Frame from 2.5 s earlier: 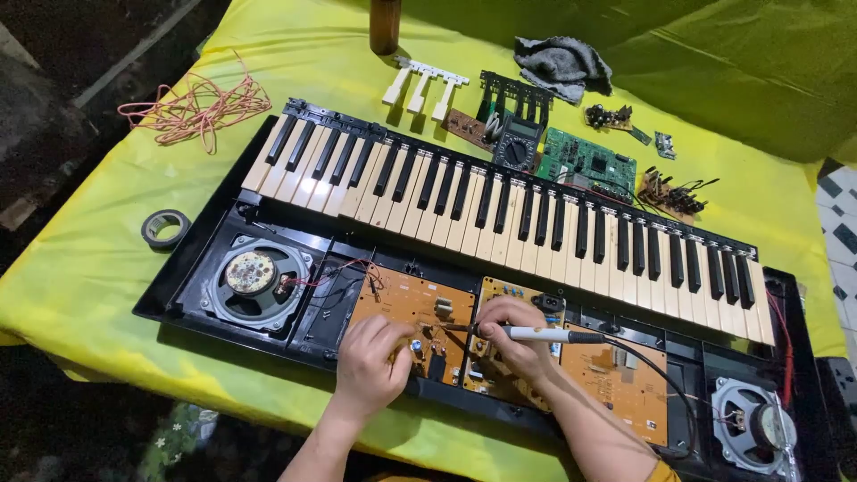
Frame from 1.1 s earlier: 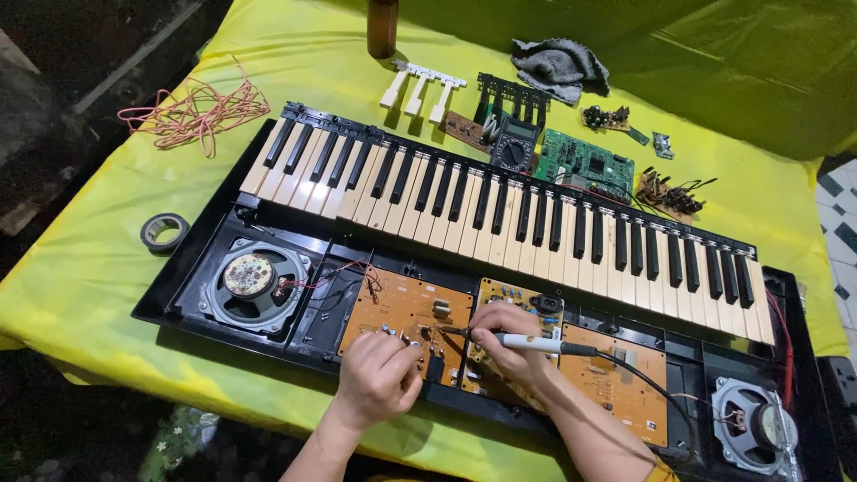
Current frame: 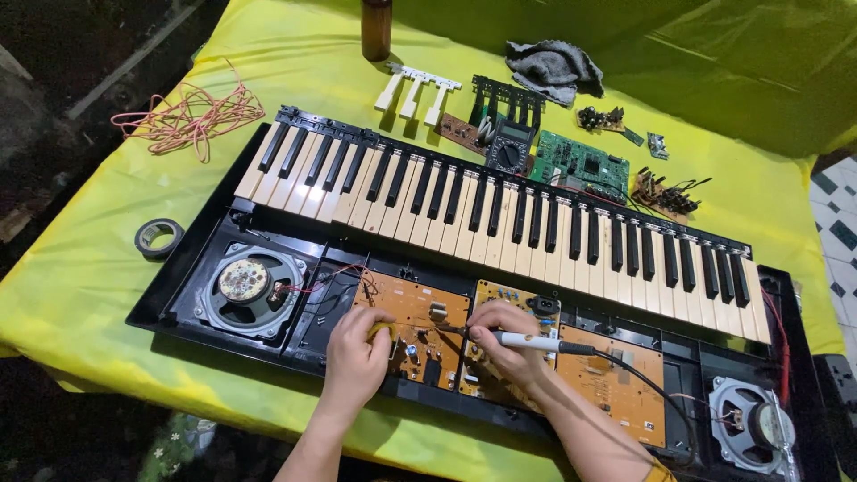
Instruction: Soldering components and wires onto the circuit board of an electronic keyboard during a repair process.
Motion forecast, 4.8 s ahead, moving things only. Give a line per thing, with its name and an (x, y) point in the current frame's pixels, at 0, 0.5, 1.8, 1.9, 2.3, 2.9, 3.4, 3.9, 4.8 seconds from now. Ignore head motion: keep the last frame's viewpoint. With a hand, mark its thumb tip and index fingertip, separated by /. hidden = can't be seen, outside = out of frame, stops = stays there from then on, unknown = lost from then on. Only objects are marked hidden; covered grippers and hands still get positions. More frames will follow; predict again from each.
white soldering iron: (514, 340) (514, 340) (510, 342) (510, 342) (511, 343) (507, 339) (511, 343) (504, 346) (501, 358)
left hand: (381, 329)/(393, 323) (379, 329)/(391, 322) (378, 329)/(392, 324) (378, 330)/(391, 324) (366, 331)/(383, 323) (371, 330)/(386, 324) (362, 332)/(376, 326) (368, 332)/(382, 326) (365, 338)/(380, 331)
right hand: (473, 328)/(470, 335) (471, 328)/(468, 336) (468, 330)/(466, 339) (468, 330)/(466, 339) (468, 330)/(465, 340) (463, 328)/(462, 336) (466, 332)/(465, 340) (461, 337)/(459, 344) (457, 352)/(456, 352)

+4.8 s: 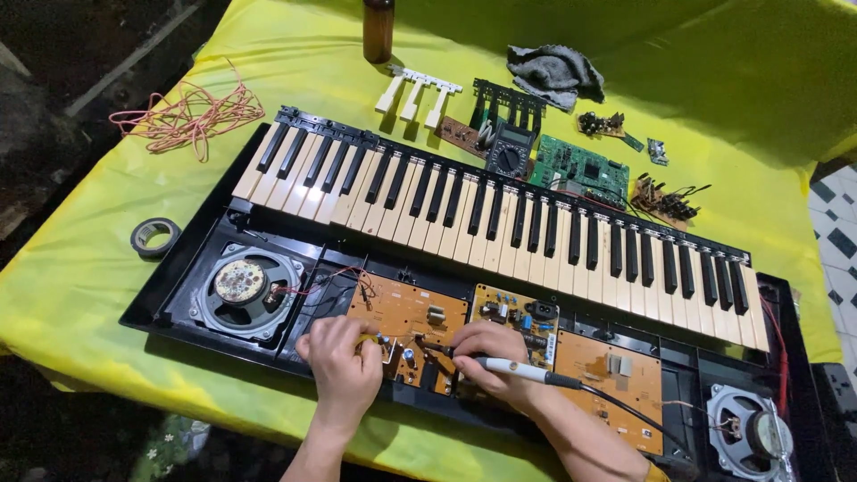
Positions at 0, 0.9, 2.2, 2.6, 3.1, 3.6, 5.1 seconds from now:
white soldering iron: (499, 364) (500, 361) (499, 359) (503, 348) (501, 349) (505, 348) (503, 355)
small yellow spool of solder wire: (367, 340) (375, 312) (380, 317) (380, 320) (382, 323) stops
left hand: (363, 341)/(378, 335) (362, 311)/(374, 314) (366, 319)/(380, 320) (364, 318)/(378, 320) (367, 319)/(380, 324) stops

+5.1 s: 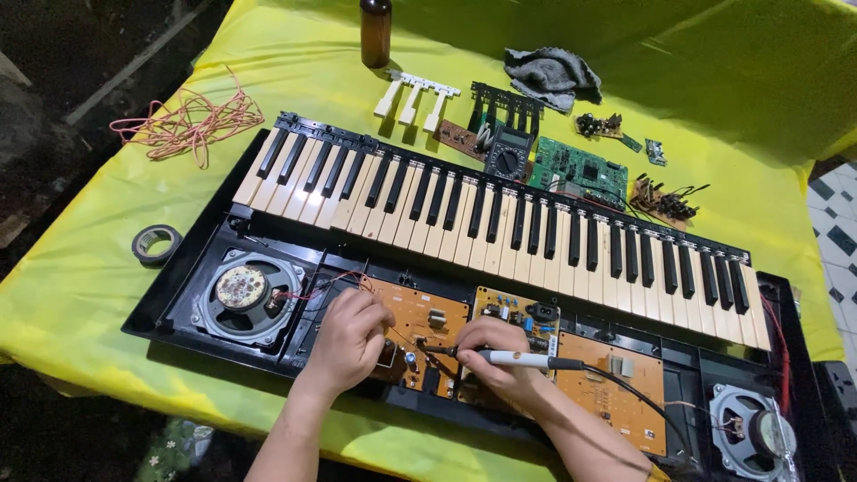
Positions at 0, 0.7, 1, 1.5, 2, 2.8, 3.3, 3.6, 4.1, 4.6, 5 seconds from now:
white soldering iron: (503, 357) (502, 357) (503, 355) (503, 354) (508, 332) (510, 331) (517, 330) (508, 369) (495, 399) (498, 389) (491, 390)
small yellow spool of solder wire: (387, 327) (390, 327) (391, 327) (391, 328) (392, 330) (394, 330) (393, 333) (393, 336) (397, 343) (391, 332) (388, 329)
right hand: (459, 352)/(455, 358) (456, 352)/(455, 357) (458, 351)/(455, 354) (459, 350)/(457, 352) (467, 324)/(462, 328) (469, 319)/(462, 327) (477, 319)/(468, 326) (464, 371)/(464, 373) (449, 400)/(454, 386) (452, 386)/(456, 377) (444, 388)/(445, 372)

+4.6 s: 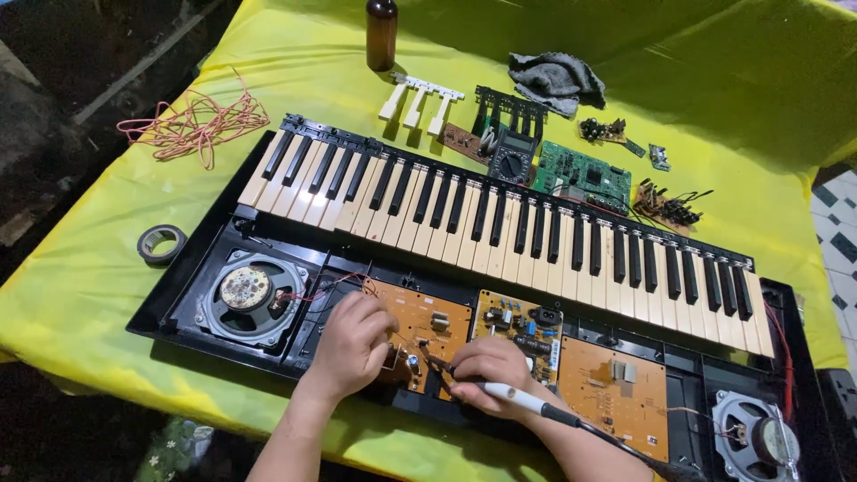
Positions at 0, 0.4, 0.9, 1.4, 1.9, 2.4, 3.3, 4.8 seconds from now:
white soldering iron: (501, 391) (493, 392) (494, 394) (479, 423) (496, 389) (491, 388) (497, 365) (492, 375)
right hand: (455, 388)/(459, 379) (447, 389)/(448, 373) (446, 391)/(448, 373) (429, 411)/(438, 389) (446, 386)/(448, 370) (445, 383)/(446, 368) (451, 361)/(447, 355) (447, 370)/(445, 364)

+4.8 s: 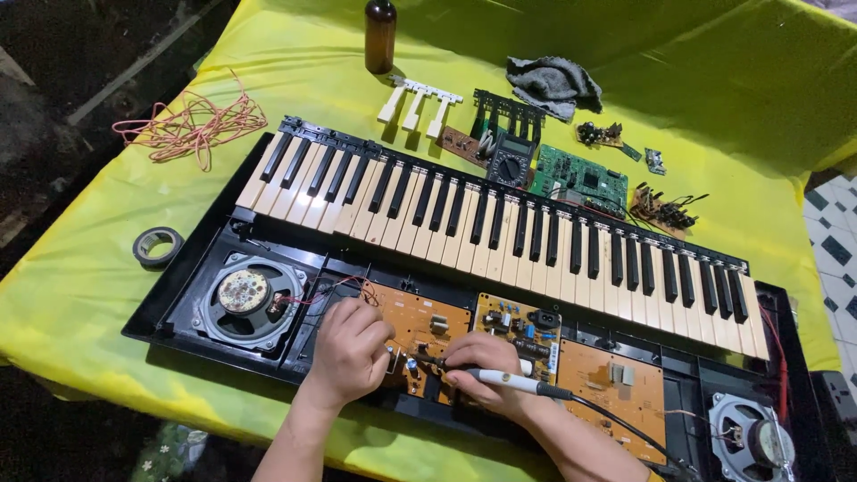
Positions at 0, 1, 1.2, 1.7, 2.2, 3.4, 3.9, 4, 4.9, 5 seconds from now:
small yellow spool of solder wire: (390, 341) (398, 355) (399, 357) (396, 350) (397, 353) (381, 428) (381, 425) (384, 424) (394, 407) (395, 407)
left hand: (373, 341)/(382, 338) (382, 347)/(384, 351) (385, 350)/(387, 351) (376, 346)/(384, 344) (384, 348)/(384, 350) (381, 415)/(388, 410) (382, 409)/(389, 403) (384, 408)/(390, 404) (395, 396)/(394, 390) (394, 395)/(394, 391)

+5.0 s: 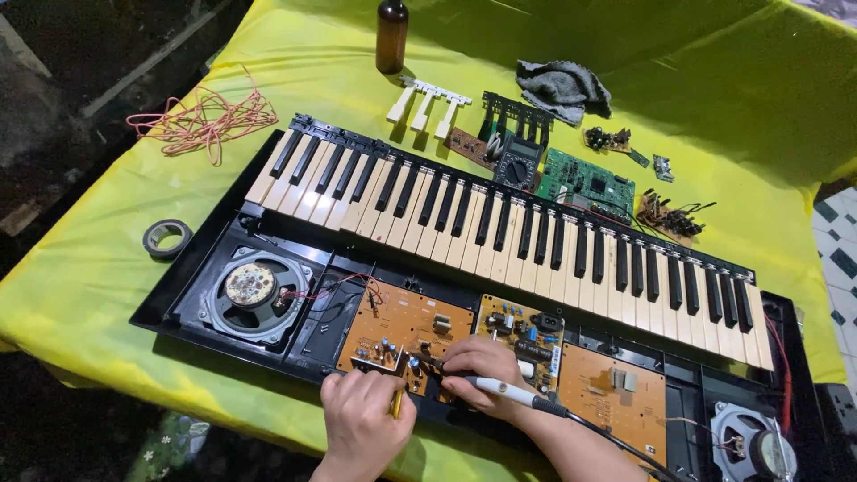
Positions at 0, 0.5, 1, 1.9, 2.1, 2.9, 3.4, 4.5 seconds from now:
white soldering iron: (493, 386) (492, 385) (492, 385) (495, 387) (487, 406) (478, 420) (498, 380) (492, 382)
small yellow spool of solder wire: (398, 403) (397, 401) (399, 402) (358, 345) (359, 344) (363, 336) stops
left hand: (397, 391)/(397, 388) (396, 387)/(398, 385) (398, 389)/(398, 387) (369, 342)/(372, 335) (368, 339)/(370, 332) stops
right hand: (444, 381)/(445, 370) (444, 381)/(444, 371) (444, 382)/(444, 371) (445, 376)/(447, 368) (437, 392)/(441, 378) (429, 402)/(437, 383) (451, 369)/(450, 364) (444, 372)/(446, 365)

